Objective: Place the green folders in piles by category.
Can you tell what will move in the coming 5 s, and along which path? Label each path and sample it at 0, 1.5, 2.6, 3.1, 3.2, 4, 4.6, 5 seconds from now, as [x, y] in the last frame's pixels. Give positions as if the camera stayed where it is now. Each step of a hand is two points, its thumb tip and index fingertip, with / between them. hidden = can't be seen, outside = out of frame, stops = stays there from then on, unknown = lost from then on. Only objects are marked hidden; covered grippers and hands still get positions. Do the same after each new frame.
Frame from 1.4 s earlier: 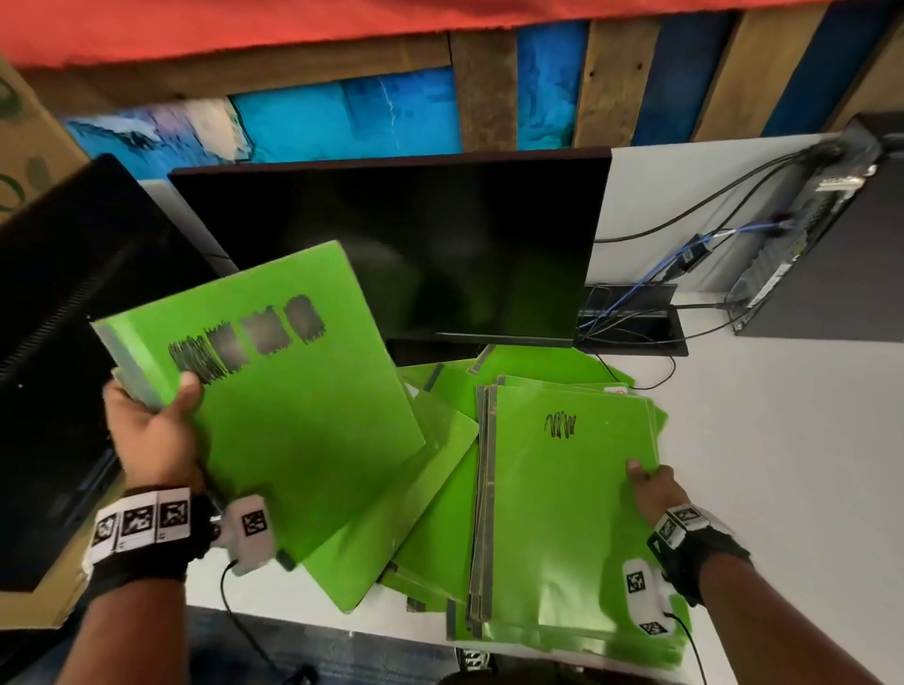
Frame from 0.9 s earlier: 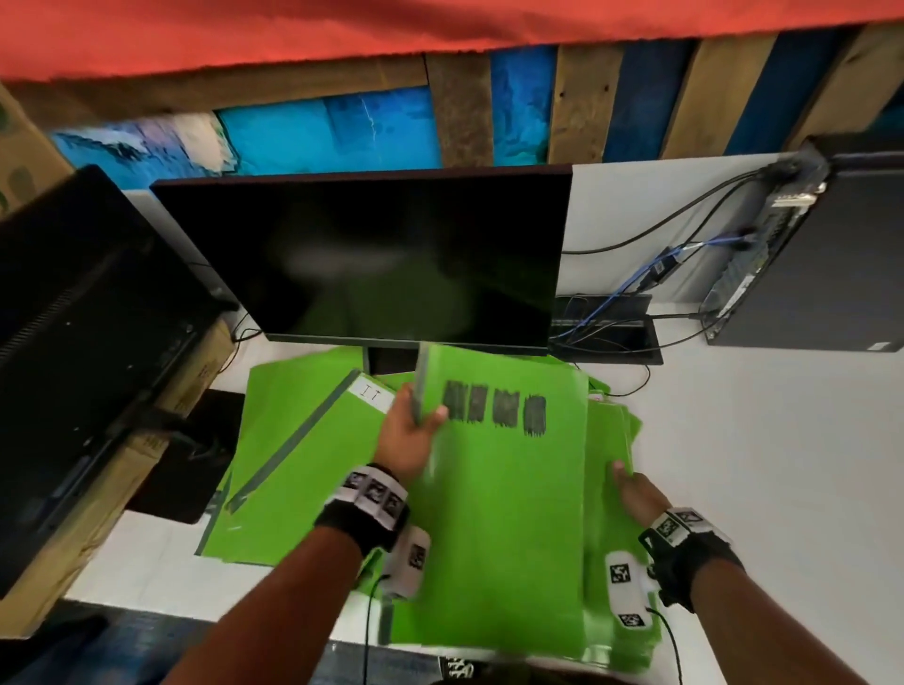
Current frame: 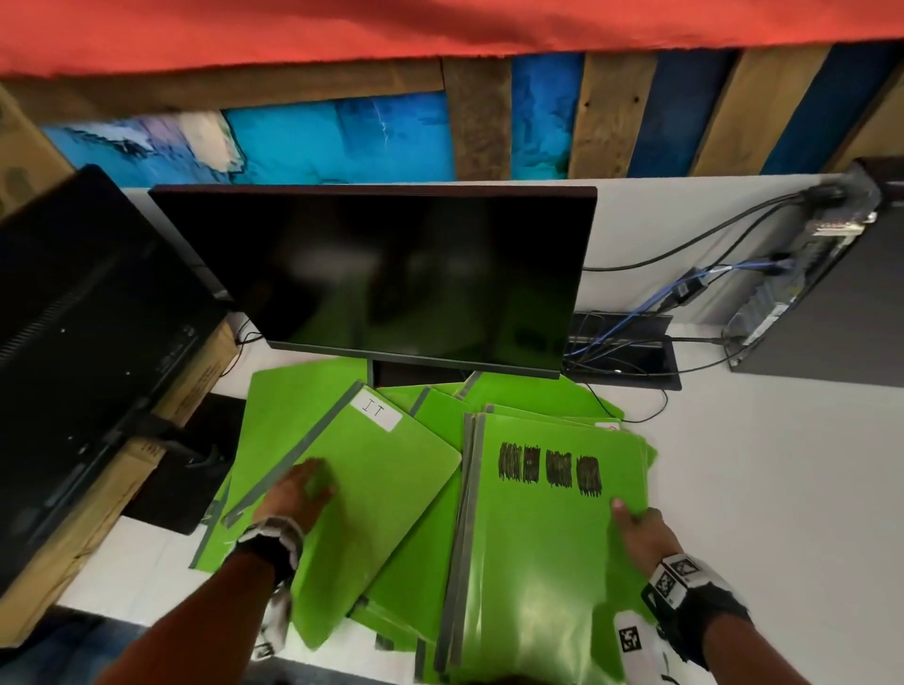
green folder with four black scribbles: [548, 551] [642, 551] [666, 569] hidden hidden hidden hidden hidden
green folder labelled IT: [350, 506] [389, 492] [578, 527] outside [843, 652] [713, 598] [715, 609] [716, 615]
plain glossy green folder: hidden hidden hidden [500, 453] [500, 453] [502, 482] [483, 508] [489, 502]
stack of green folders: [548, 558] [633, 558] [660, 578] [731, 616] [743, 612] [647, 582] [651, 591] [653, 590]
left hand: [337, 488]/[321, 458] [370, 418]/[367, 429] [418, 421]/[404, 361] [599, 476]/[587, 420] [600, 483]/[582, 444] [462, 497]/[426, 436] [443, 547]/[388, 496] [428, 475]/[416, 487]
right hand: [611, 500]/[634, 524] [710, 503]/[719, 549] [747, 520]/[762, 551] [769, 534]/[765, 551] [770, 535]/[763, 551] [731, 536]/[751, 552] stops

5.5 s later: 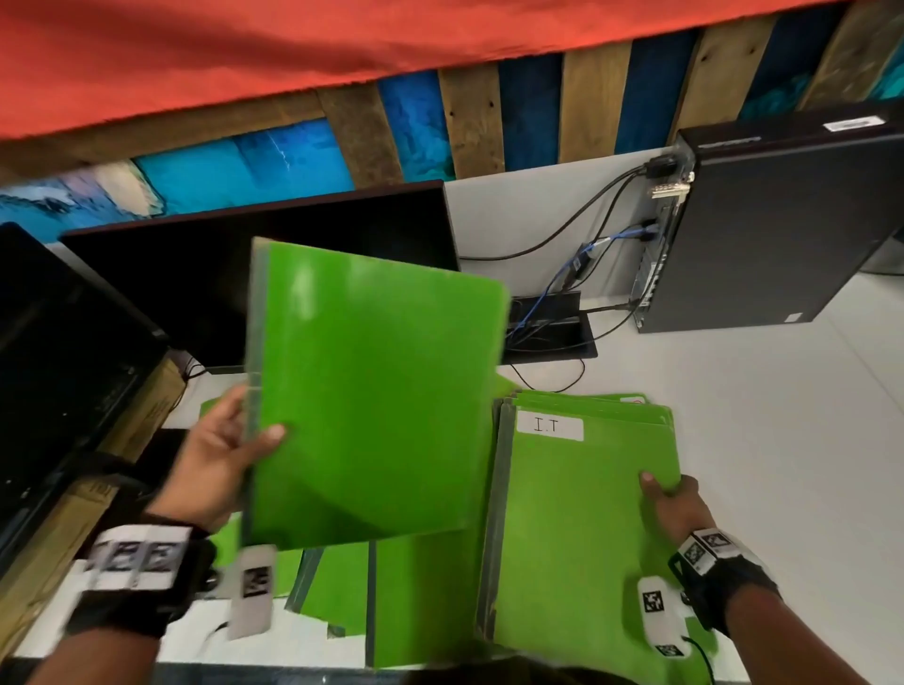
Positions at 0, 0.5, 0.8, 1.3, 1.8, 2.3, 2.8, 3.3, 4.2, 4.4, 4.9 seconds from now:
plain glossy green folder: [370, 395] [568, 511] [576, 515] [581, 515] [577, 510] [575, 501] [582, 510] [634, 518] [550, 572] [552, 566] [551, 576]
green folder with one small scribble: hidden [415, 506] [415, 506] [431, 526] [424, 499] [408, 490] [243, 444] [482, 404] [583, 457] stops
stack of green folders: [590, 540] [591, 535] [579, 529] [582, 527] [576, 523] [576, 515] [583, 522] [628, 531] [576, 519] stops
left hand: [296, 432]/[284, 391] [492, 481]/[482, 446] [502, 495]/[487, 455] [413, 501]/[376, 489] [396, 457]/[373, 453] [355, 451]/[335, 438] [170, 425]/[174, 420] [390, 344]/[391, 332] [307, 516]/[288, 519] [267, 548]/[219, 547] [280, 543]/[240, 521]
right hand: [642, 473]/[668, 488] [672, 456]/[658, 496] [647, 478]/[672, 494] stops

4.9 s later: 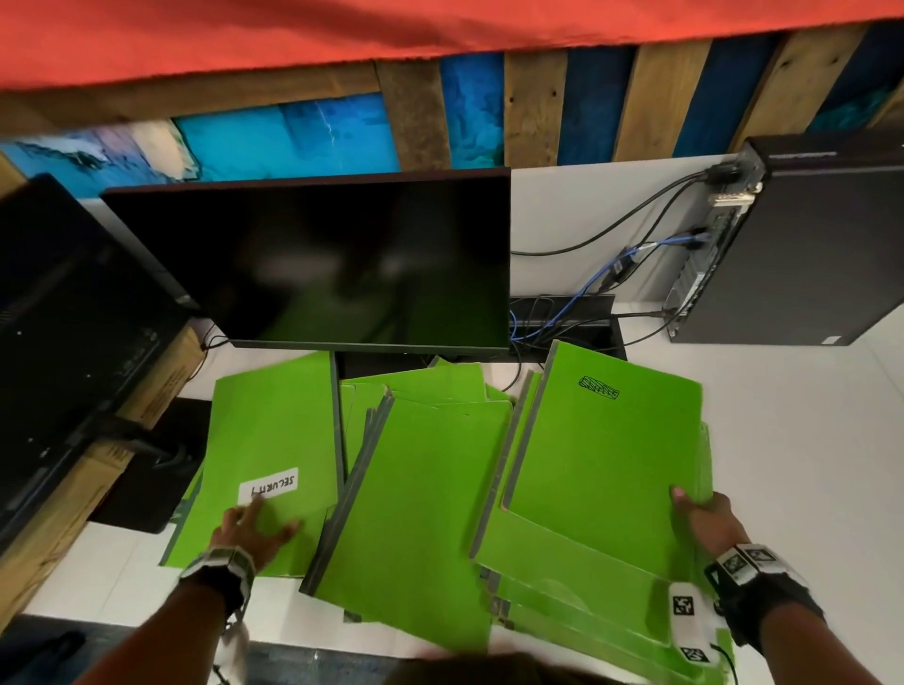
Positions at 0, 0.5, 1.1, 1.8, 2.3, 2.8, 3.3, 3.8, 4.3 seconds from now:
plain glossy green folder: [572, 579] [571, 572] [573, 565] [570, 559] [573, 567] [552, 552] [559, 561] stops
green folder labelled SECURITY: [268, 463] [259, 469] [231, 452] [215, 402] [321, 473] [335, 456] [333, 464] [418, 465] [406, 474]
stack of green folders: [600, 525] [598, 506] [604, 504] [601, 497] [597, 502] [598, 485] stops
left hand: [297, 522]/[256, 497] [274, 526]/[211, 542] [191, 485]/[185, 501] [140, 427]/[168, 437] [314, 549]/[266, 526] [392, 510]/[430, 448] [390, 482]/[406, 458] [390, 408]/[380, 418] [373, 422]/[355, 430]
right hand: [673, 490]/[699, 507] [663, 485]/[693, 507] [667, 489]/[693, 510] [666, 490]/[688, 512] [667, 492]/[681, 511] stops

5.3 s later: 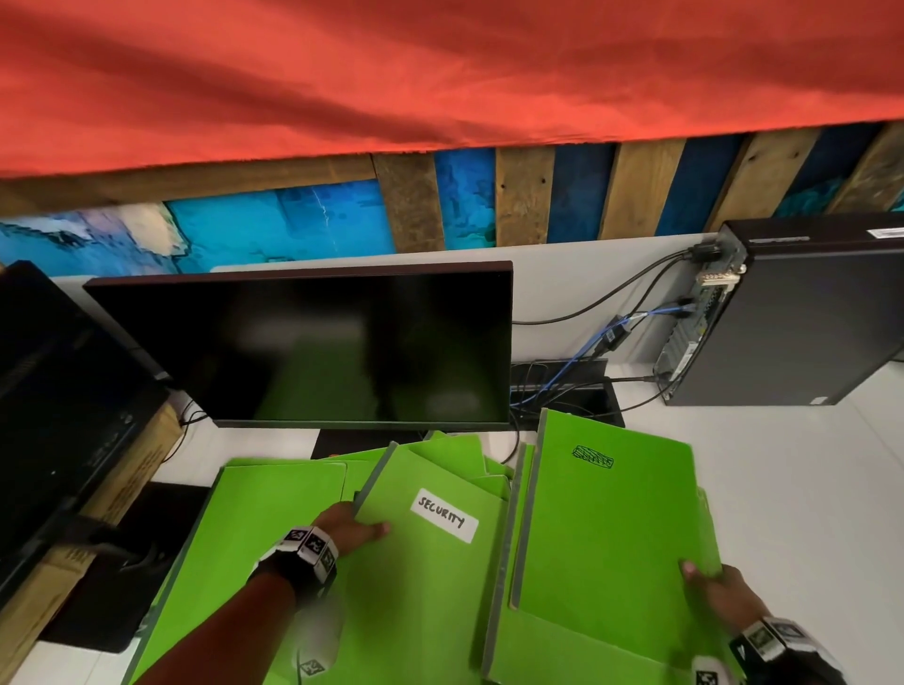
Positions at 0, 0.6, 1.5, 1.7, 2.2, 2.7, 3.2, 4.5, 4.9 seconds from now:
green folder with one small scribble: [613, 534] [617, 536] [651, 544] hidden hidden hidden hidden hidden hidden
green folder labelled SECURITY: [412, 576] [395, 568] [489, 446] [570, 494] [616, 546] [613, 543] [617, 539] stops
green folder with torn-off label: hidden hidden hidden [414, 543] [414, 543] [414, 543] [414, 543] [425, 590] [382, 571]
stack of green folders: [607, 572] [609, 573] [646, 579] [693, 575] [611, 575] [609, 579] [612, 571] stops
left hand: [392, 523]/[359, 517] [338, 494]/[326, 534] [410, 417]/[414, 417] [507, 439]/[501, 428] [532, 512]/[504, 459] [394, 551]/[376, 488] [419, 527]/[398, 486] [393, 546]/[337, 524] [313, 472]/[300, 472]
right hand: [678, 565]/[691, 585] [687, 563]/[690, 582] [682, 564]/[697, 582] [688, 568]/[697, 580] [705, 543]/[701, 570] [684, 556]/[717, 577] [683, 555]/[713, 578] [681, 556]/[705, 579] [678, 555]/[704, 579]

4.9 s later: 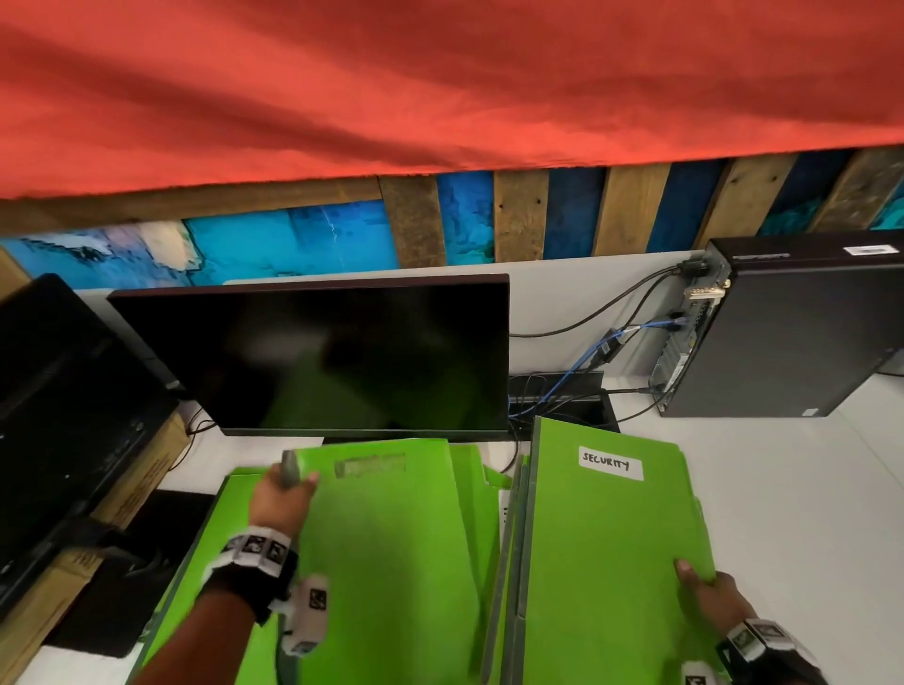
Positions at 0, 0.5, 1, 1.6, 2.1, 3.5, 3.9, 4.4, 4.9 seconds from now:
green folder labelled SECURITY: [616, 544] [667, 525] [645, 500] [630, 472] [625, 469] [629, 459] stops
green folder with torn-off label: [384, 562] [515, 545] [565, 556] [568, 550] [599, 570] [607, 555] stops
green folder labelled HR: hidden hidden [421, 522] [421, 522] [421, 522] [421, 522] [421, 522] [421, 522] [423, 554]
stack of green folders: [612, 576] [664, 575] [658, 578] [610, 558] [610, 571] [618, 564] stops
left hand: [317, 477]/[305, 478] [432, 411]/[436, 404] [480, 527]/[456, 514] [481, 523]/[495, 486] [508, 585]/[501, 542] [312, 537]/[288, 514] [353, 555]/[311, 517] [352, 563]/[351, 534] [397, 549]/[366, 539]
right hand: [674, 564]/[701, 589] [672, 563]/[695, 590] [674, 564]/[693, 589] [667, 559]/[684, 589] stops

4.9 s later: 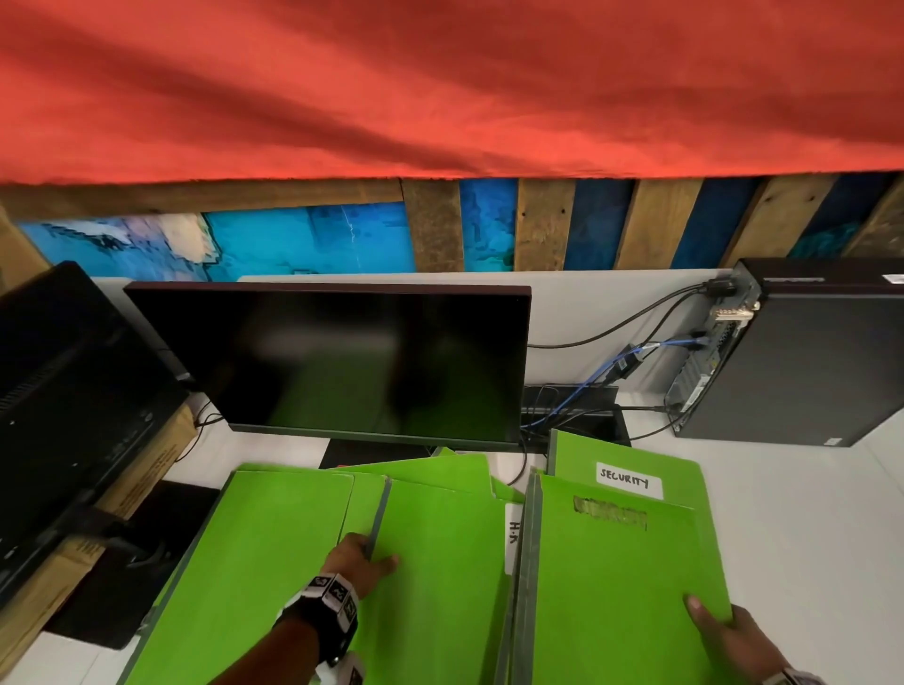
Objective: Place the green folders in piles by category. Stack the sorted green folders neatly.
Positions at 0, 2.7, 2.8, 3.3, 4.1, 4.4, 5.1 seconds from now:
green folder with torn-off label: [619, 593] hidden hidden hidden [661, 570] [683, 570] hidden
green folder labelled HR: [435, 586] hidden hidden hidden [488, 562] [568, 565] [602, 593]
stack of green folders: [621, 586] hidden hidden hidden [657, 563] [660, 569] [616, 590]

